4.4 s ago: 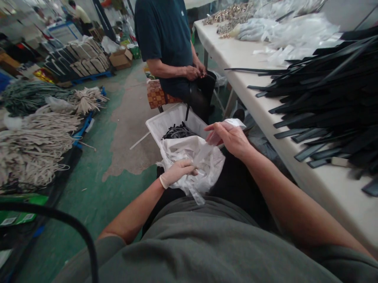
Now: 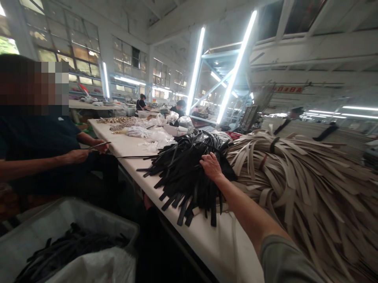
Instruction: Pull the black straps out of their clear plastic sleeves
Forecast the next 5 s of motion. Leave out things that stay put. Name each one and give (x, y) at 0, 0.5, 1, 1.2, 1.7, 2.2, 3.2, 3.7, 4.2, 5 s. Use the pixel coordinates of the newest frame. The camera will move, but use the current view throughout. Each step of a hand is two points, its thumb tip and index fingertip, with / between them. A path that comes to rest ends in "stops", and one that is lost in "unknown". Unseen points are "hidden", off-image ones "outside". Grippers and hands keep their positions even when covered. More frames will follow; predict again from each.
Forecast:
bunch of black straps: hidden (204, 180) outside outside outside (138, 244) outside outside outside outside
right hand: (203, 163)/(200, 163) (198, 186)/(195, 184) outside outside outside (133, 262)/(128, 279) outside outside outside outside

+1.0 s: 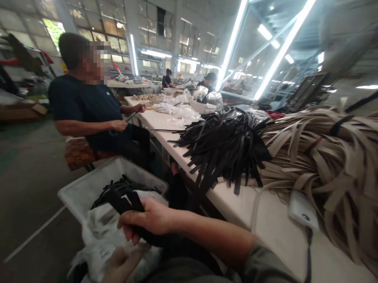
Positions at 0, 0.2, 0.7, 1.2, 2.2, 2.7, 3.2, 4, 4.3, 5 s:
bunch of black straps: (133, 211) (138, 205) (144, 205) (176, 188) (149, 230) (147, 229) (137, 229) (125, 230) (135, 222) (114, 239)
clear plastic sleeve: hidden hidden (156, 244) (116, 232) (92, 250) (92, 249) (86, 258) (96, 253) (79, 259) outside
black strap: hidden hidden hidden hidden (134, 242) (134, 239) (128, 239) (118, 248) (125, 249) (89, 263)
left hand: (146, 240)/(144, 236) (156, 250)/(161, 254) (159, 237)/(164, 239) (113, 218)/(111, 226) (108, 228)/(113, 234) (110, 234)/(111, 237) (107, 242)/(110, 241) (117, 243)/(120, 245) (101, 244)/(102, 250) (90, 260)/(103, 257)
right hand: (117, 218)/(123, 228) (117, 193)/(120, 206) (137, 222)/(133, 226) (175, 196)/(171, 206) (150, 243)/(163, 257) (148, 240)/(159, 253) (142, 241)/(150, 252) (122, 240)/(128, 243) (133, 243)/(140, 239) (112, 261)/(128, 260)

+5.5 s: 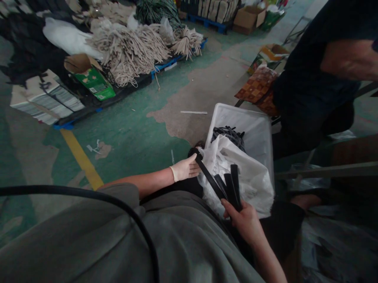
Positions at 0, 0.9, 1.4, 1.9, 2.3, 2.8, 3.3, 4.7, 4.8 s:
white plastic bag of sleeves: (239, 175) (233, 180) (245, 195) (245, 198) (245, 198) (241, 194) (238, 190) (237, 177) (237, 177)
bunch of black straps: (232, 190) (278, 221) (282, 196) (298, 207) (297, 213) (291, 210) (292, 203) (254, 225) (255, 225)
clear plastic sleeve: hidden hidden (214, 189) (214, 189) (214, 189) (214, 189) hidden (182, 163) (182, 163)
black strap: (209, 177) (252, 189) (259, 163) (263, 171) (258, 177) (252, 180) (267, 177) (217, 200) (217, 199)
left hand: (195, 153)/(199, 160) (193, 167)/(198, 169) (239, 195)/(229, 190) (244, 189)/(239, 199) (254, 198)/(255, 193) (226, 202)/(230, 203) (216, 159)/(214, 160) (194, 162)/(195, 167) (195, 164)/(198, 166)
right hand: (222, 199)/(226, 213) (264, 227)/(259, 236) (268, 211)/(252, 202) (281, 228)/(266, 225) (281, 231)/(266, 229) (276, 225)/(267, 230) (275, 209)/(263, 206) (237, 234)/(242, 255) (238, 233)/(242, 255)

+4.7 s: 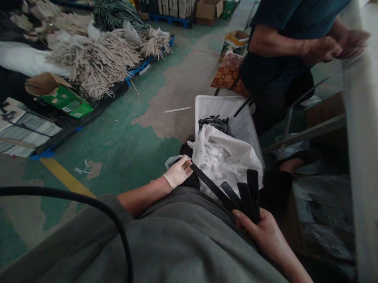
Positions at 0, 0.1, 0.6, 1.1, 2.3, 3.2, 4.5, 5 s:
bunch of black straps: (247, 198) (248, 198) (251, 197) (248, 194) (231, 170) (234, 171) (228, 174) (226, 170)
clear plastic sleeve: (174, 160) (174, 160) (176, 158) (177, 161) (189, 155) (184, 154) (191, 156) (194, 161)
black strap: (211, 186) (211, 185) (213, 182) (214, 179) (210, 172) (209, 170) (207, 169) (205, 170)
left hand: (185, 157)/(187, 161) (187, 158)/(189, 160) (189, 158)/(190, 159) (191, 158)/(191, 161) (203, 165)/(199, 168) (205, 166)/(199, 167) (213, 173)/(207, 173) (220, 181)/(215, 181)
right hand: (234, 210)/(242, 227) (234, 209)/(242, 227) (235, 208)/(241, 226) (234, 203)/(240, 219) (222, 180)/(226, 189) (222, 180)/(225, 189) (222, 184)/(224, 193) (220, 183)/(223, 192)

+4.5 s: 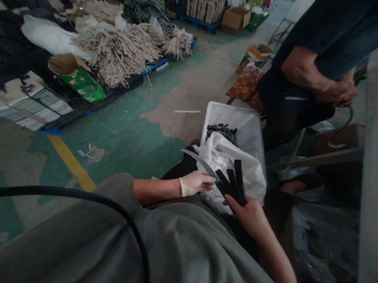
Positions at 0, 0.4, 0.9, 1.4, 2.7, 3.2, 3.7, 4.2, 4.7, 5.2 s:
white plastic bag of sleeves: (232, 168) (232, 168) (232, 168) (232, 168) (232, 168) (232, 168) (238, 178) (249, 194) (246, 188) (253, 189)
bunch of black straps: (234, 185) (232, 181) (252, 196) (346, 251) outside (342, 225) (295, 215) (301, 193) (299, 195) (270, 182)
clear plastic sleeve: (199, 160) (201, 166) (208, 169) (224, 195) (241, 222) (252, 141) hidden hidden hidden hidden
black strap: (213, 176) (211, 176) (222, 182) (224, 195) (234, 222) (257, 117) hidden hidden hidden hidden
black strap: hidden hidden hidden hidden hidden hidden (285, 202) (289, 179) (289, 186) (262, 175)
left hand: (219, 181)/(212, 180) (225, 191)/(220, 190) (226, 184)/(220, 184) (182, 139)/(190, 141) (245, 182)/(234, 187) (262, 107)/(254, 101) unknown
right hand: (226, 194)/(227, 203) (225, 192)/(226, 202) (237, 200)/(231, 191) (289, 243)/(275, 238) (354, 221)/(342, 205) unknown

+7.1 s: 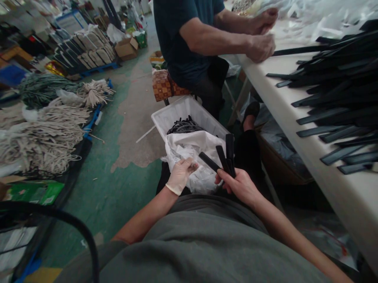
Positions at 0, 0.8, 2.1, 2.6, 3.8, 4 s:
bunch of black straps: (226, 160) (215, 163) (196, 168) (193, 166) (205, 175) (259, 164)
clear plastic sleeve: (189, 160) (171, 150) (160, 173) (157, 172) (170, 176) (191, 184)
black strap: (210, 163) (196, 164) (183, 176) (181, 174) (185, 179) (191, 184)
left hand: (194, 158)/(190, 162) (185, 156)/(186, 159) (174, 170)/(182, 173) (172, 168)/(181, 170) (186, 173)/(196, 176) (148, 164)/(155, 160)
right hand: (216, 170)/(216, 181) (207, 173)/(210, 181) (196, 177)/(206, 186) (193, 177)/(203, 185) (200, 182)/(196, 180) (229, 187)/(227, 187)

